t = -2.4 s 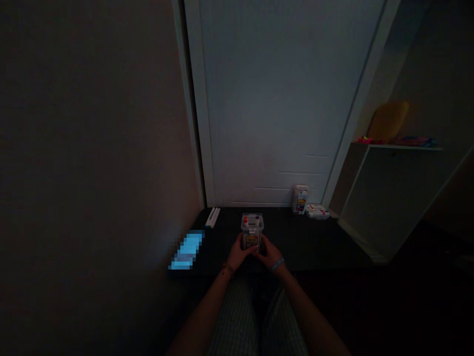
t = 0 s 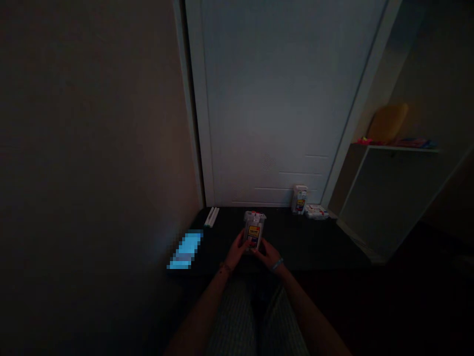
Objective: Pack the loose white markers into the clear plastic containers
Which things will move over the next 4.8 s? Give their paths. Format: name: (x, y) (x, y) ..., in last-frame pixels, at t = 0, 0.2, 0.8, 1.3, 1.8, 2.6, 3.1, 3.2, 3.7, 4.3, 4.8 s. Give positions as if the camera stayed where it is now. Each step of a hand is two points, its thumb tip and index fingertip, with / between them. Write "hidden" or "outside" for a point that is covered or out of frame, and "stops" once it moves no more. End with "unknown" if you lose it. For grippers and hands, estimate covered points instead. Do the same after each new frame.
white marker: (214, 218) (214, 218) (214, 218) (214, 218) (214, 218) (214, 218) (214, 218) (216, 216) (225, 222) (226, 227) (228, 226)
left hand: (250, 239)/(247, 228) (250, 238)/(248, 228) (253, 243)/(249, 230) (254, 243)/(249, 230) (253, 243)/(249, 231) (223, 230)/(222, 222) (224, 231)/(218, 225) (224, 231)/(219, 227) (234, 237)/(238, 231) (234, 235)/(233, 234) (229, 236)/(231, 229)

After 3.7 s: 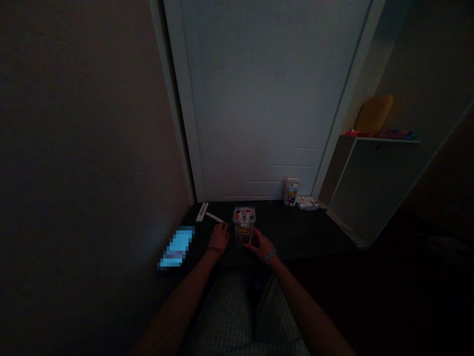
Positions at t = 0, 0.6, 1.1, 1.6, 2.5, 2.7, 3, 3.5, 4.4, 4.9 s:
white marker: (216, 218) (217, 223) (218, 222) (224, 222) (232, 206) (238, 209) (244, 208) hidden hidden hidden
left hand: (227, 233)/(230, 226) (226, 231)/(226, 230) (221, 232)/(223, 225) (216, 228)/(215, 224) (213, 199)/(215, 204) (225, 203)/(224, 205) (237, 202)/(236, 200) (251, 216)/(253, 214) (248, 242)/(241, 228) (247, 242)/(241, 228)

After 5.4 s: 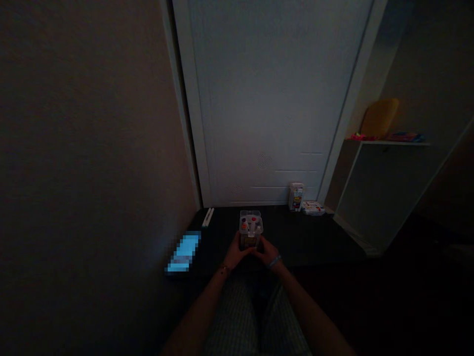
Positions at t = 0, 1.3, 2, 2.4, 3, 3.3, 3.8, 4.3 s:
left hand: (253, 248)/(246, 232) (253, 247)/(247, 233) (253, 247)/(247, 234) (253, 247)/(247, 234) (228, 225)/(224, 221) (218, 231)/(212, 225) (219, 232)/(220, 226) unknown

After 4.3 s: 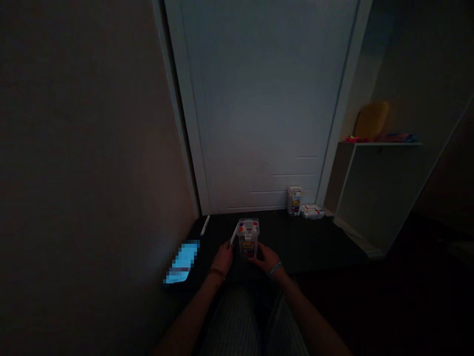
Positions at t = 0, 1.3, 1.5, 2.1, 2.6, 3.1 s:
white marker: hidden (229, 232) (227, 237) (255, 253) (254, 252) (260, 249)
right hand: (250, 259)/(254, 245) (251, 259)/(254, 244) (251, 258)/(254, 243) (251, 259)/(253, 241) (264, 240)/(258, 240) (269, 238)/(263, 250)

